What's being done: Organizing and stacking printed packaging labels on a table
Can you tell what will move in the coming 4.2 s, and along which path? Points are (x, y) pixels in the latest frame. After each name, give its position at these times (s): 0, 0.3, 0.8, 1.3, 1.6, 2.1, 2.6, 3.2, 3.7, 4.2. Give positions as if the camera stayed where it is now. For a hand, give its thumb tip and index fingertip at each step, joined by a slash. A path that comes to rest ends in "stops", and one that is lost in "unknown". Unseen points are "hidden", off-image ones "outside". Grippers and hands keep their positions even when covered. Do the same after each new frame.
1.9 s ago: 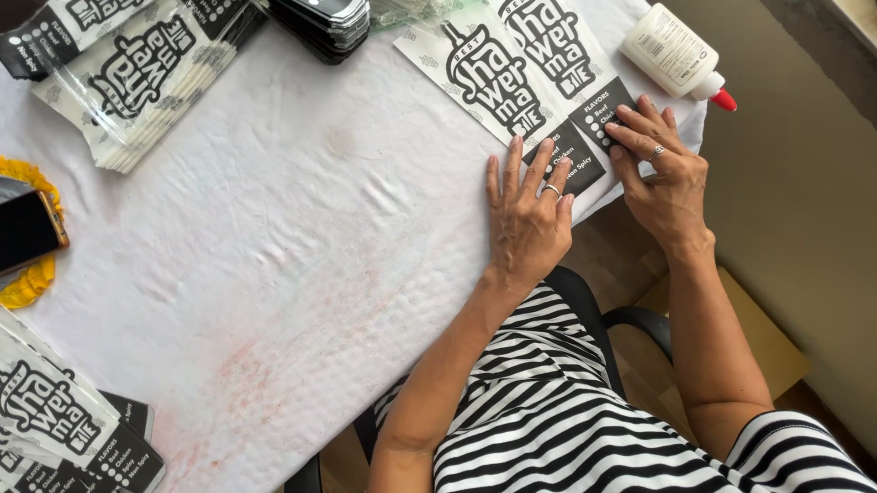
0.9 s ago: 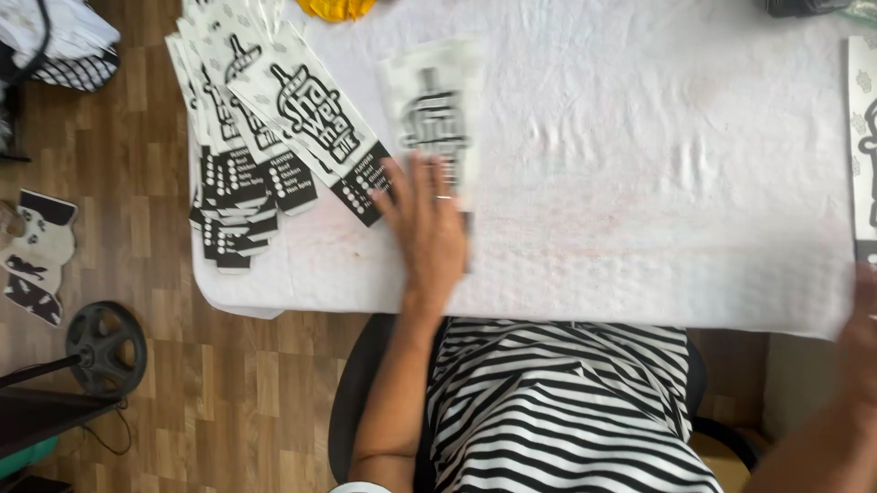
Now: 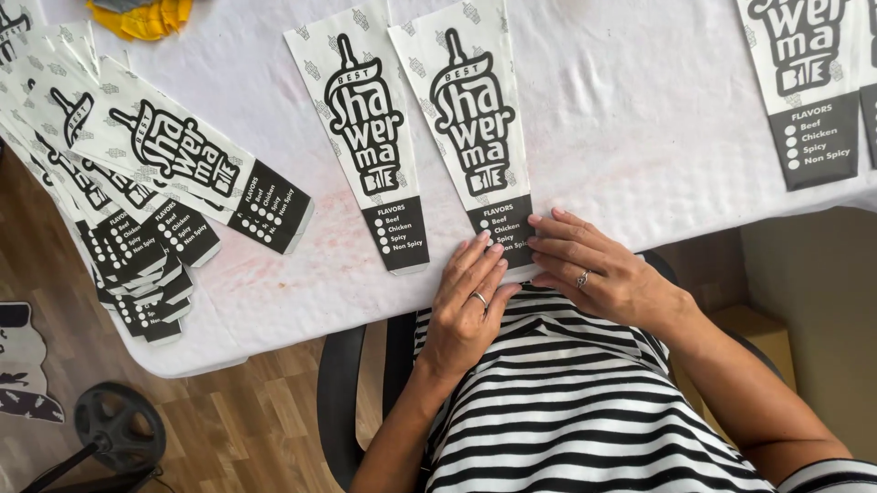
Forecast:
black-and-white shawarma wrapper: (474, 134) (481, 140) (482, 135) (535, 116) (684, 58) (715, 48) (726, 56) stops
black-and-white shawarma wrapper: (366, 134) (366, 134) (366, 134) (366, 134) (366, 134) (366, 134) (370, 136) (514, 113) (520, 127) (524, 122)
left hand: (526, 283)/(509, 264) (519, 275)/(514, 266) (515, 265)/(514, 252) (552, 256)/(569, 230) (672, 219)/(700, 187) (727, 201)/(753, 169) (400, 227)/(405, 189) (550, 274)/(539, 249) (549, 259)/(543, 254) (551, 252)/(563, 224)
right hand: (528, 277)/(529, 261) (530, 271)/(533, 267) (531, 261)/(534, 257) (690, 209)/(689, 189) (817, 166)/(841, 140) (801, 170)/(833, 139) (788, 162)/(809, 142) (553, 266)/(554, 246) (560, 258)/(565, 258) (623, 232)/(612, 223)

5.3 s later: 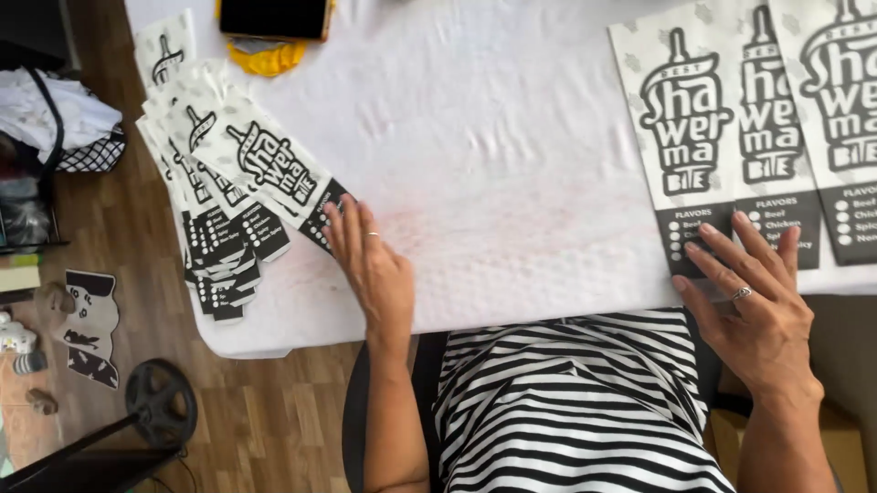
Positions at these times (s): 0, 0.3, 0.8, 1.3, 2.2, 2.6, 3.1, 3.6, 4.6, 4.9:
black-and-white shawarma wrapper: (278, 167) (467, 130) (553, 135) (592, 138) (583, 163) (590, 156) (628, 148) (627, 146) (603, 157) (603, 157)
black-and-white shawarma wrapper: hidden (415, 157) (494, 155) (456, 155) (456, 155) (456, 155) (456, 155) (456, 155) (548, 167) (551, 168)
left hand: (381, 240)/(374, 202) (525, 259)/(529, 231) (550, 265)/(540, 228) (591, 293)/(591, 260) (604, 286)/(598, 279) (597, 285)/(604, 262) (634, 276)/(643, 250) (636, 274)/(647, 246) (570, 275)/(584, 246) (576, 299)/(569, 280)
right hand: (682, 273)/(688, 252) (683, 267)/(684, 251) (593, 289)/(580, 258) (608, 291)/(600, 265) (610, 282)/(619, 283) (640, 278)/(631, 271) (696, 269)/(696, 250) (686, 270)/(685, 251) (619, 288)/(620, 265) (608, 297)/(607, 275)

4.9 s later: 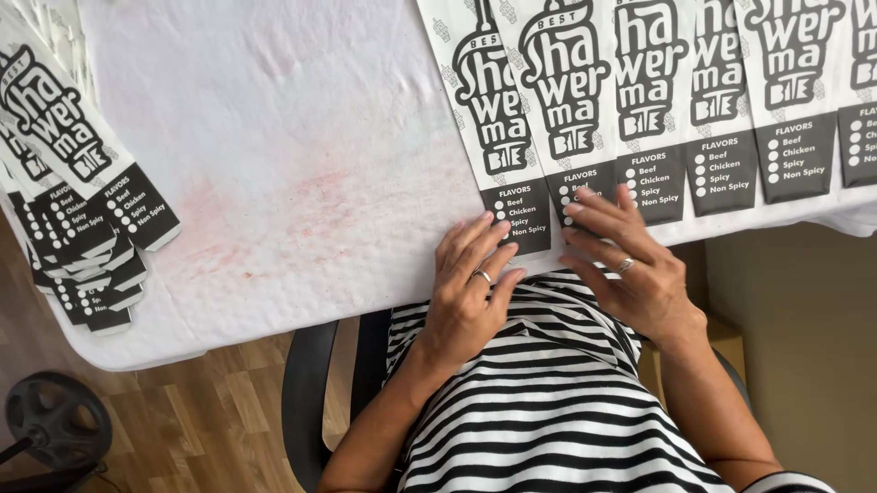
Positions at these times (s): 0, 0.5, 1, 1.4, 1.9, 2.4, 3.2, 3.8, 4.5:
black-and-white shawarma wrapper: (59, 126) (59, 126) (59, 126) (59, 126) (172, 130) (419, 130) (425, 135) (405, 149) (405, 149)
black-and-white shawarma wrapper: hidden hidden hidden hidden (23, 142) (23, 142) (23, 142) (23, 142) (297, 135)
left hand: (528, 263)/(520, 243) (527, 258)/(519, 244) (527, 245)/(515, 242) (479, 246)/(495, 237) (251, 245)/(237, 199) (477, 255)/(464, 228) (472, 262)/(465, 249) (344, 251)/(346, 235) (374, 251)/(346, 224)
right hand: (561, 259)/(562, 235) (540, 254)/(541, 246) (537, 244)/(541, 244) (535, 250)/(533, 241) (536, 253)/(522, 242) (539, 253)/(523, 238) (481, 262)/(483, 261) (482, 261)/(472, 255) (484, 264)/(470, 254)

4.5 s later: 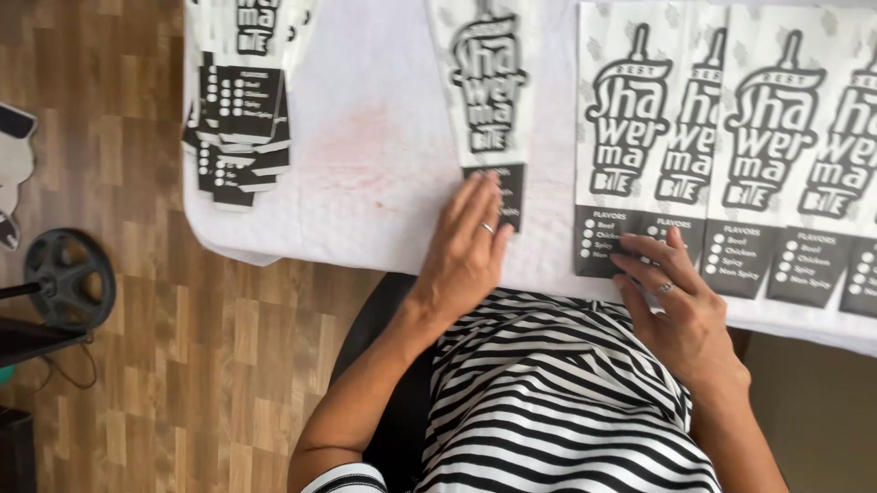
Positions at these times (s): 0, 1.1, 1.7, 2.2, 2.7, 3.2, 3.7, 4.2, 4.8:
black-and-white shawarma wrapper: (488, 93) (561, 127) (552, 127) (560, 128) stops
black-and-white shawarma wrapper: (255, 30) (255, 30) (255, 30) (256, 13) (391, 81) (472, 130) (490, 119) (495, 119) (499, 120)
left hand: (509, 225)/(496, 191) (545, 270)/(541, 252) (516, 252)/(532, 244) (283, 113)/(277, 96) (466, 201)/(456, 174) (491, 239)/(503, 155) (501, 252)/(520, 161) (488, 274)/(498, 246) (487, 253)/(484, 248)
right hand: (624, 274)/(616, 260) (558, 264)/(561, 261) (555, 260)/(555, 250) (552, 263)/(550, 251) (559, 262)/(544, 244) (560, 263)/(548, 244) (559, 262)/(545, 241) (514, 268)/(511, 252) (500, 255)/(504, 252)

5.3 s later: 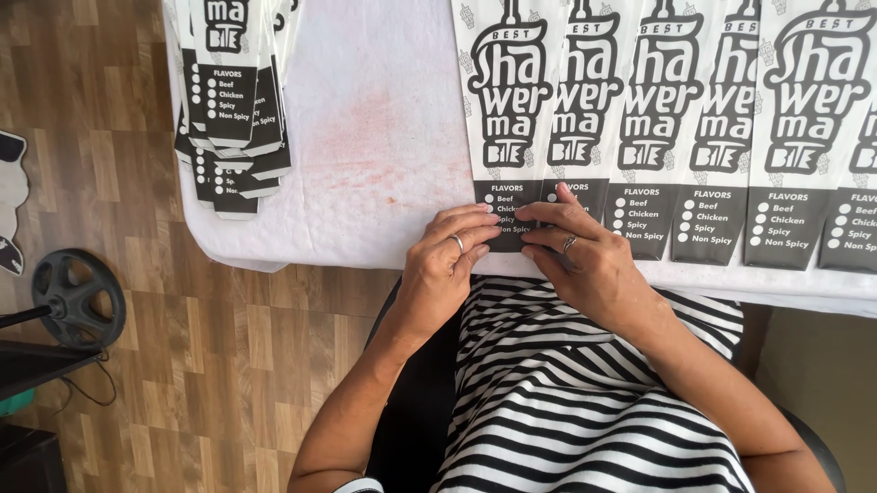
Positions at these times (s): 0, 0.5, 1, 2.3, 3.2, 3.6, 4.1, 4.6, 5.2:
black-and-white shawarma wrapper: (225, 27) (218, 9) (429, 79) (443, 102) (436, 104) (438, 105) (448, 95) stops
black-and-white shawarma wrapper: hidden hidden (211, 28) (211, 28) (211, 28) (211, 28) (211, 28) outside (365, 74)
left hand: (492, 240)/(501, 231) (309, 115)/(260, 91) (460, 201)/(468, 171) (507, 239)/(512, 205) (444, 245)/(440, 231) (441, 231)/(437, 226) (395, 193)/(399, 192) (263, 114)/(253, 100) (408, 191)/(389, 181)
right hand: (524, 242)/(520, 238) (519, 251)/(511, 239) (522, 249)/(512, 231) (563, 253)/(560, 221) (447, 250)/(452, 239) (450, 237)/(457, 235) (451, 241)/(459, 239) (457, 240)/(466, 238) (459, 240)/(456, 232)

